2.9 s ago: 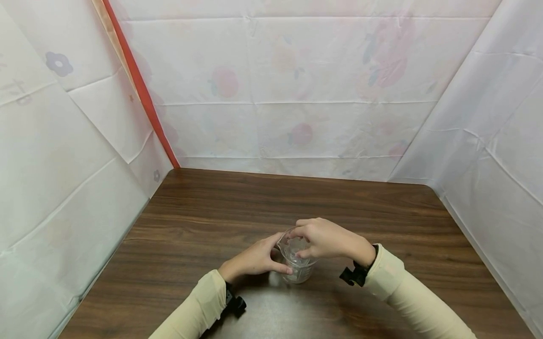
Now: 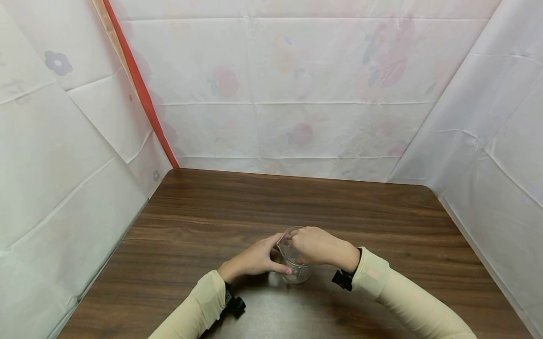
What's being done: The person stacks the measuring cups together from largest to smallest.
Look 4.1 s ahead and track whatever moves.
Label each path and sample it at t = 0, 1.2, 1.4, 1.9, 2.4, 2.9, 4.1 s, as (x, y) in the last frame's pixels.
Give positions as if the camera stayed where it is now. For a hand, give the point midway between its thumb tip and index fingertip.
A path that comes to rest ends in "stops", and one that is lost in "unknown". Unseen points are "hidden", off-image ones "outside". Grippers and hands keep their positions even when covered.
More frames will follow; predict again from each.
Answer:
right hand: (287, 257) (282, 257) (280, 256) (278, 253) (281, 243) (286, 228) (307, 202)

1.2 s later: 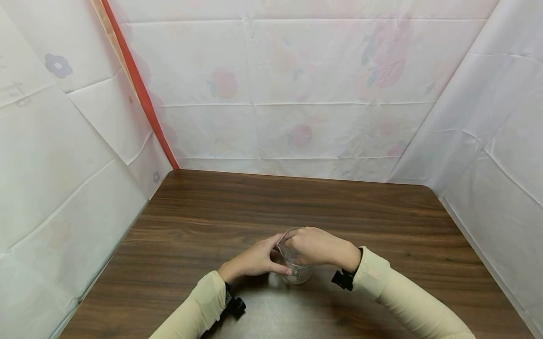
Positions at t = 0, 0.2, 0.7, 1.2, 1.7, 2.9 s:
right hand: (282, 257) (280, 257) (278, 253) (280, 244) (286, 229) (306, 202)

